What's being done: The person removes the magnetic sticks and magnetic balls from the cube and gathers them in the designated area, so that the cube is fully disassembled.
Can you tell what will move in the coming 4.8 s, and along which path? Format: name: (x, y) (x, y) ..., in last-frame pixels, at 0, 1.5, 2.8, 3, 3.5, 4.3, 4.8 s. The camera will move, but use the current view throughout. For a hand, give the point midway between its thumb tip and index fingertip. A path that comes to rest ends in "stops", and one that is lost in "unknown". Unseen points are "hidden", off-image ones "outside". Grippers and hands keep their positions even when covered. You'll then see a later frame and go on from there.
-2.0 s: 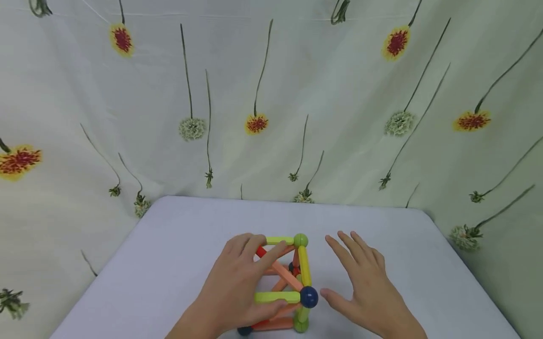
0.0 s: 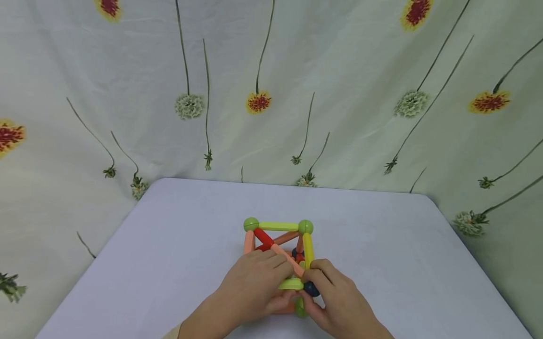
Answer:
dark blue magnetic ball: (311, 287) (315, 290) (320, 287) (320, 287) (318, 288) (320, 291) (322, 294)
salmon magnetic stick: (288, 260) (288, 260) (294, 264) (294, 264) (294, 265) (299, 276) (298, 272)
right hand: (289, 287) (293, 289) (298, 281) (298, 282) (299, 282) (298, 285) (301, 294)

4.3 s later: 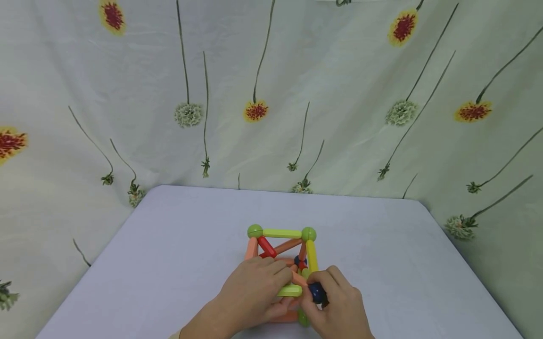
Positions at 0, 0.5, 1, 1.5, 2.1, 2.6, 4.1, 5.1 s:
dark blue magnetic ball: (317, 293) (320, 296) (324, 296) (326, 297) (326, 299) (327, 301) (362, 279) (385, 247)
salmon magnetic stick: (297, 278) (296, 274) (298, 272) (300, 273) (300, 276) (301, 275) (329, 259) (356, 261)
salmon magnetic stick: hidden (298, 303) (305, 295) (304, 297) (305, 298) (305, 299) (327, 291) (376, 280)
right hand: (295, 287) (299, 295) (305, 296) (306, 297) (306, 299) (307, 300) (340, 272) (361, 238)

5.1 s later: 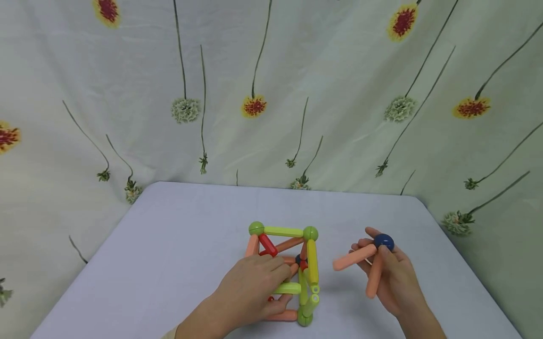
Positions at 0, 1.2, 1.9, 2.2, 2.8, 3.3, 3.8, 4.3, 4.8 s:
dark blue magnetic ball: (384, 244) (362, 226) (354, 221) (346, 219) (337, 217) stops
salmon magnetic stick: (355, 257) (373, 264) (366, 252) (363, 250) (355, 240) (357, 240) (357, 240) (364, 246) (368, 276)
right hand: (359, 235) (344, 225) (337, 218) (333, 220) (326, 219) (326, 218) (327, 218) (332, 224) (333, 250)

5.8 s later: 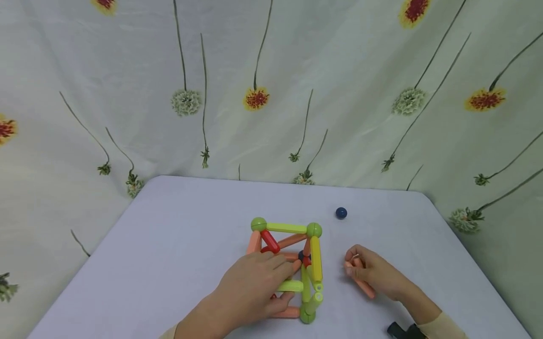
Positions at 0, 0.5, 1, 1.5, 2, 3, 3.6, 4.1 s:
salmon magnetic stick: (361, 282) (358, 287) (353, 302) (348, 303) stops
salmon magnetic stick: (360, 266) (365, 277) (361, 281) (369, 293) (368, 298) (357, 303) stops
yellow magnetic stick: (316, 259) (316, 259) (316, 259) (316, 259) (316, 259) (316, 259) (317, 260) (327, 259)
right hand: (334, 265) (334, 267) (332, 280) (338, 279) (345, 282) (340, 269) (303, 242) (309, 242)

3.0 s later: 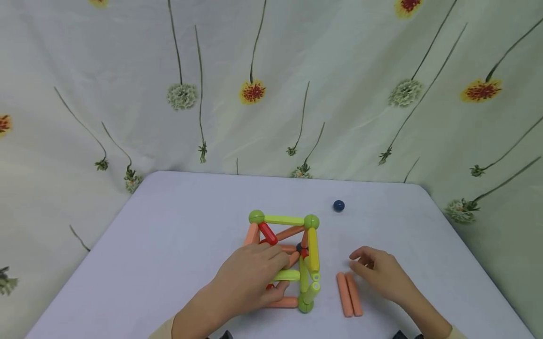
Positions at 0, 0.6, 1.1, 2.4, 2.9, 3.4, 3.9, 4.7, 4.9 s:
yellow magnetic stick: (314, 250) (315, 252) (325, 250) (364, 292) stops
lime green magnetic stick: (311, 268) (311, 268) (311, 268) (311, 268) (311, 268) (316, 264) (322, 261) (356, 261) (366, 264)
right hand: (337, 261) (301, 234) (306, 235) (345, 277) (335, 265) (302, 249) (302, 252) (339, 251) (349, 255)

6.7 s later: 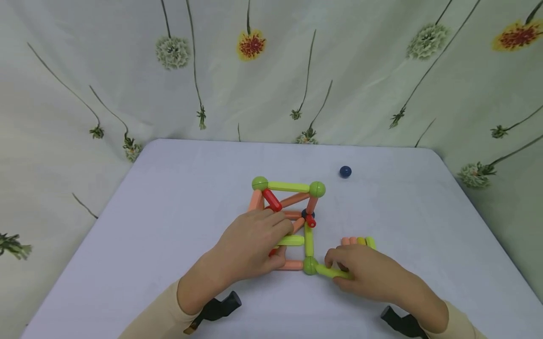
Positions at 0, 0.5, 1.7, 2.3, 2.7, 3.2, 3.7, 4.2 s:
lime green magnetic stick: (333, 273) (334, 277) (383, 256) stops
lime green magnetic stick: (291, 240) (291, 240) (291, 240) (291, 240) (279, 248) (283, 255) (307, 250) (363, 233)
left hand: (275, 239) (276, 239) (280, 242) (275, 249) (258, 254) (245, 259) stops
right hand: (318, 274) (313, 277) (367, 245) (305, 240) (274, 251) (273, 258) (299, 252) (353, 235)

